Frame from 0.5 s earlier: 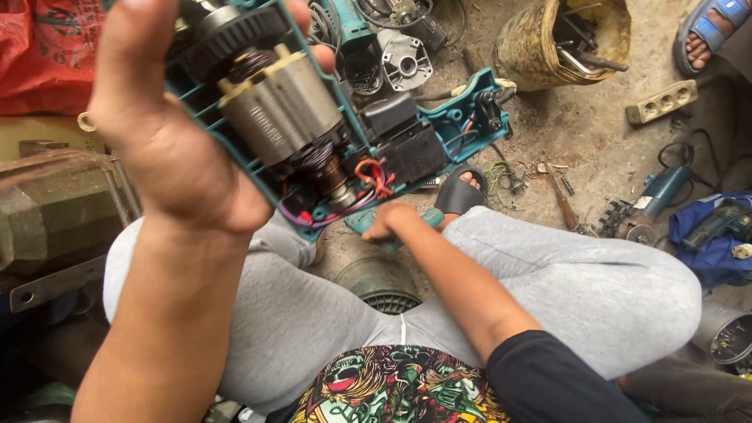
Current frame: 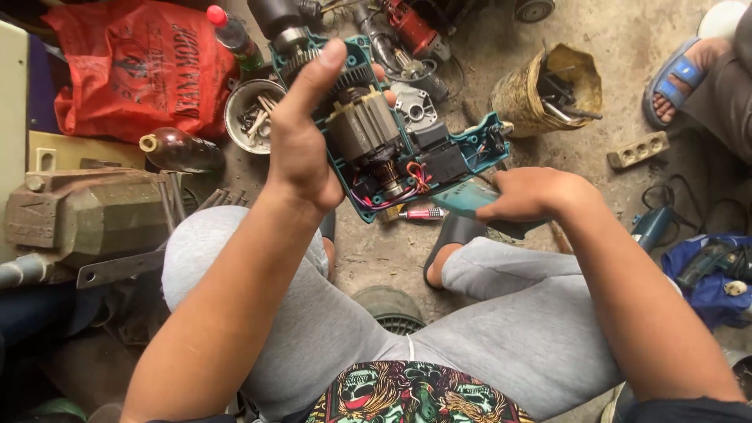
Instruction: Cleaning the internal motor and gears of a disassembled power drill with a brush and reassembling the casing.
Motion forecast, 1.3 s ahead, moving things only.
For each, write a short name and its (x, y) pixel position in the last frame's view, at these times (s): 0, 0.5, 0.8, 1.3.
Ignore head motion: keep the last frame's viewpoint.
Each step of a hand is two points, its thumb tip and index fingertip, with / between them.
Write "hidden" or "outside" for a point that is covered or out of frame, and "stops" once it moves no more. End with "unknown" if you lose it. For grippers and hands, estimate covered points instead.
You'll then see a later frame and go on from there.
open teal power drill with exposed motor: (367, 132) (386, 132) (389, 131) (388, 140)
teal drill casing half: (491, 203) (498, 208) (507, 208) (509, 209)
left hand: (329, 54)/(363, 57) (345, 82)/(376, 60) (359, 68)/(381, 59) (358, 86)/(388, 58)
right hand: (482, 218)/(501, 200) (481, 214)/(503, 214) (482, 214)/(507, 219) (480, 218)/(501, 201)

